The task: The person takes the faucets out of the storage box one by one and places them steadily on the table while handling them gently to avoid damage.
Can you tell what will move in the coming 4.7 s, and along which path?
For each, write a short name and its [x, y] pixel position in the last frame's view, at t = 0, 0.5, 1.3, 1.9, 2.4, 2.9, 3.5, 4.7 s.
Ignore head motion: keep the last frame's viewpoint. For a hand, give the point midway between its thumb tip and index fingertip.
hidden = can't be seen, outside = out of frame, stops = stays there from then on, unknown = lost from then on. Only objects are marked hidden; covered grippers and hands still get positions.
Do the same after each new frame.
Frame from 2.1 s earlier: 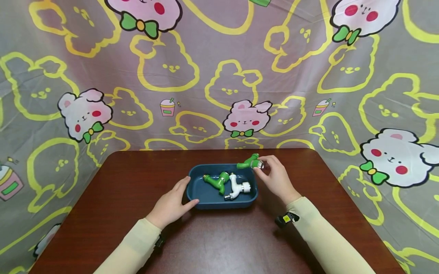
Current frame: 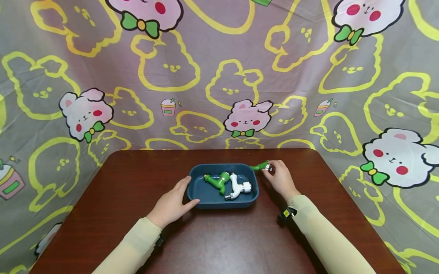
right hand: [266, 167] [266, 169] [266, 170] [266, 170] [266, 173] [266, 175] [266, 177] [267, 172]

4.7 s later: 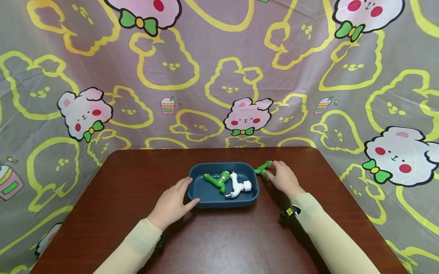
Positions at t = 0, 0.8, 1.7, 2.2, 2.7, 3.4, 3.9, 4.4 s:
right hand: [267, 171] [263, 164] [251, 163] [238, 167] [229, 172] [224, 178] stops

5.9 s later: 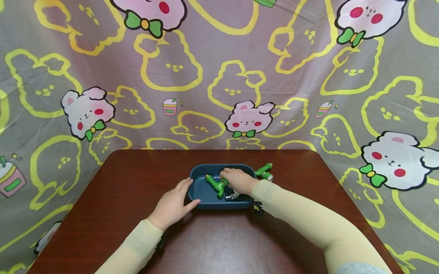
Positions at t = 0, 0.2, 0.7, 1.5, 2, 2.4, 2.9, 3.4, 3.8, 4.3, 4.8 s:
green plastic faucet: [219, 185] [219, 185] [218, 185] [218, 185] [219, 185] [221, 183] [224, 178] [228, 173] [234, 170] [245, 165] [256, 162]
right hand: [223, 184] [223, 185] [222, 185] [221, 185] [221, 184] [224, 183] [228, 179] [232, 175] [239, 173] [248, 168] [260, 165]

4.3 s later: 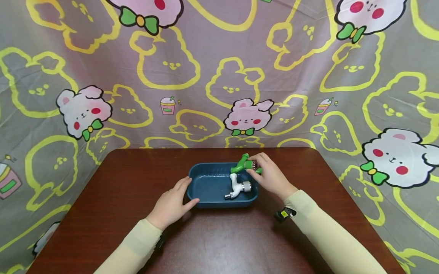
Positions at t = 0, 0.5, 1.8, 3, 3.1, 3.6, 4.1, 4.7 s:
green plastic faucet: [244, 164] [255, 161] [281, 162] [283, 167] stops
right hand: [247, 167] [259, 163] [286, 164] [288, 169] [287, 169] [287, 170] [285, 172] [285, 174]

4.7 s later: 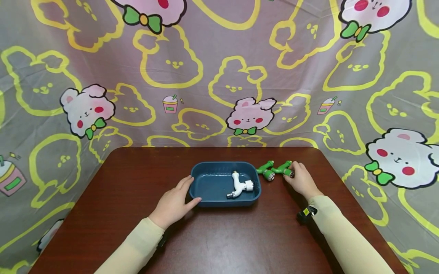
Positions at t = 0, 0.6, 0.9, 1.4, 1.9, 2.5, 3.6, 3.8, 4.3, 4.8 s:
right hand: [288, 173] [288, 174] [287, 174] [288, 167] [287, 164] [274, 164] [247, 175] [244, 178] [241, 185] [242, 186]

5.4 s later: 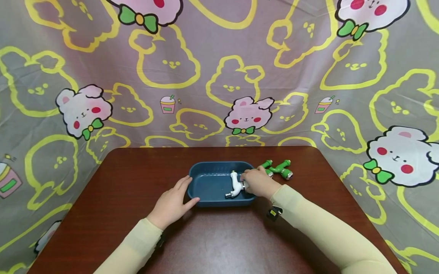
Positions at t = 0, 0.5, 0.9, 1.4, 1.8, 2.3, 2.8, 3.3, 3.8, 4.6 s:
white plastic faucet: [237, 185] [236, 185] [237, 185] [237, 183] [237, 183] [237, 182] [236, 182] [236, 180] [238, 175] [249, 169]
right hand: [243, 187] [243, 187] [244, 187] [242, 185] [240, 184] [239, 180] [238, 180] [238, 179] [242, 175] [254, 169]

